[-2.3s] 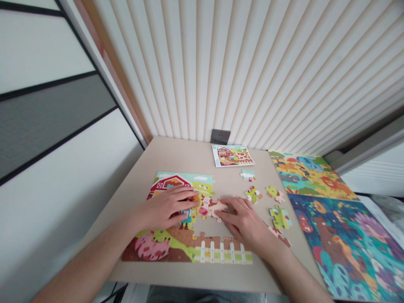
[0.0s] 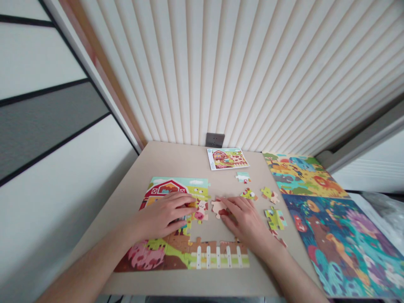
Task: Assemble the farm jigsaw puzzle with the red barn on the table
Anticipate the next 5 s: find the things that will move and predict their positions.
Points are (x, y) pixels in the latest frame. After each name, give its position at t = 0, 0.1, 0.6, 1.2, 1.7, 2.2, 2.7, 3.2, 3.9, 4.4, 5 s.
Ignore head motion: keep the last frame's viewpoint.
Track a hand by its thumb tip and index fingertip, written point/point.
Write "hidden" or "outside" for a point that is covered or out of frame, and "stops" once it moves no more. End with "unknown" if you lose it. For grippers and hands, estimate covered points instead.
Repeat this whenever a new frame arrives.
cream puzzle piece with brown spots: (219, 208) (219, 208) (218, 209) (217, 213) (217, 217) (217, 217) (218, 211) (216, 202) stops
left hand: (185, 221)/(198, 213) (183, 216)/(195, 207) (167, 194)/(172, 187) (167, 194)/(173, 186) (167, 194)/(174, 186) (167, 194)/(175, 186) (167, 194)/(174, 187) (168, 195)/(174, 187) (167, 196)/(173, 187) stops
right hand: (225, 215)/(218, 201) (225, 215)/(219, 201) (225, 215)/(217, 202) (226, 218)/(218, 203) (230, 210)/(222, 202) (220, 226)/(215, 211) (223, 217)/(216, 206) (224, 208)/(216, 202) (237, 202)/(230, 198) (279, 243)/(273, 235) (270, 247)/(261, 236)

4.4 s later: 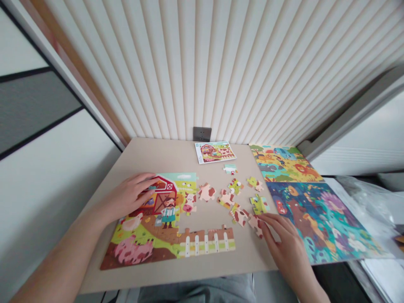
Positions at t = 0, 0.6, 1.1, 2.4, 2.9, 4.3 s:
cream puzzle piece with brown spots: (206, 192) (206, 192) (207, 193) (189, 216) (187, 222) (207, 218)
left hand: (156, 192)/(161, 181) (156, 192)/(161, 180) (156, 190)/(162, 182) (155, 191)/(163, 182) (161, 192)/(168, 185) (164, 196)/(170, 192)
right hand: (263, 226)/(258, 220) (254, 231)/(246, 222) (207, 200)/(207, 185) (198, 226)/(190, 210) (198, 229)/(186, 219) (213, 228)/(210, 208)

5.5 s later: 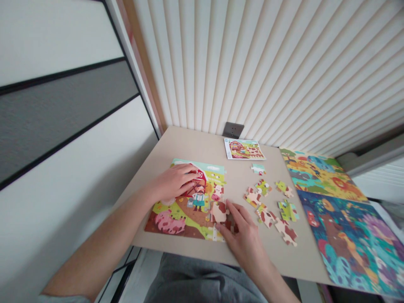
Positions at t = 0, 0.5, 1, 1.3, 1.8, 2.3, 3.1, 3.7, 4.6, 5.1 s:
cream puzzle piece with brown spots: (219, 211) (235, 183) (236, 178) stops
cow puzzle piece with green and orange edge: (252, 197) (252, 197) (252, 197) (252, 197) (245, 199) (237, 198) (234, 211) (232, 211) (234, 207) (234, 207)
right hand: (221, 222)/(224, 201) (238, 190)/(239, 179) (274, 200)/(270, 193) (266, 213)/(264, 203) (254, 206)/(245, 195) (243, 207)/(238, 189) (242, 219)/(235, 205) (243, 216)/(234, 206) (241, 216)/(236, 203) (270, 222)/(262, 213)

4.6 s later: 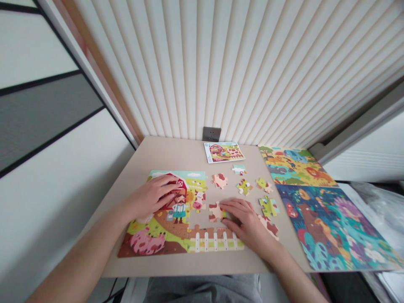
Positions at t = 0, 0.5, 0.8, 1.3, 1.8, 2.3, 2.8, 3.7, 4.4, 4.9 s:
green grass puzzle piece: (266, 206) (266, 206) (266, 206) (266, 206) (266, 206) (266, 206) (266, 206) (272, 206) (270, 195) (248, 195)
left hand: (175, 194)/(183, 191) (174, 194)/(182, 191) (174, 194)/(181, 191) (174, 193)/(183, 189) (174, 192)/(182, 187) (178, 197)/(186, 190) (177, 196)/(185, 189) (215, 194)/(222, 189) (190, 187)/(195, 184) (172, 185)/(179, 182)
right hand: (225, 220)/(218, 208) (251, 222)/(243, 214) (278, 234)/(272, 225) (245, 196)/(241, 183) (244, 196)/(241, 183) (244, 193)/(242, 181) (241, 173)/(238, 167) (275, 216)/(266, 198) (269, 205)/(267, 186) (270, 212)/(262, 195)

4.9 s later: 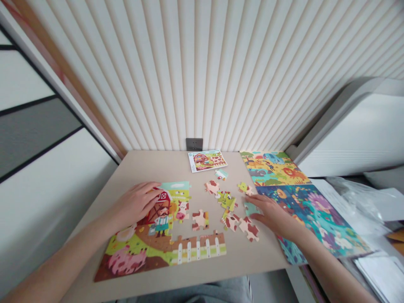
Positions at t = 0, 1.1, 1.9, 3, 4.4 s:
sky puzzle piece with cloud and red spot: (222, 174) (222, 174) (222, 174) (222, 174) (210, 178)
plain light blue puzzle piece: (252, 208) (198, 182) (195, 184) (191, 185) (191, 184)
left hand: (155, 198)/(163, 194) (168, 195)/(176, 190) stops
right hand: (252, 214)/(244, 198) (201, 183)/(201, 174) (199, 188)/(199, 182) (194, 188)/(190, 183) (213, 182)/(210, 175)

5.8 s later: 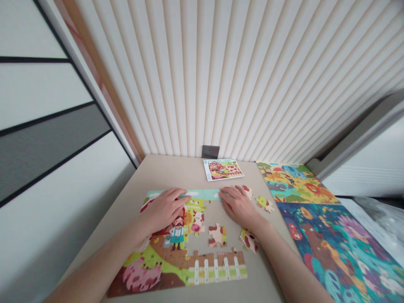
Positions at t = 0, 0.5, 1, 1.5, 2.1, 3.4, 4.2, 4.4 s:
green puzzle piece with dark and white marks: hidden (247, 207) (247, 207) (247, 207) (246, 208) (215, 213) (216, 208) (216, 209)
green and pink puzzle piece: (264, 204) (263, 203) (234, 201) (258, 189) stops
right hand: (224, 201)/(216, 196) (266, 209)/(263, 198) (240, 205)/(233, 192) (260, 193)/(260, 187) (250, 204)/(252, 208) (224, 219)/(217, 203) (221, 213)/(218, 205) (226, 211)/(220, 205)

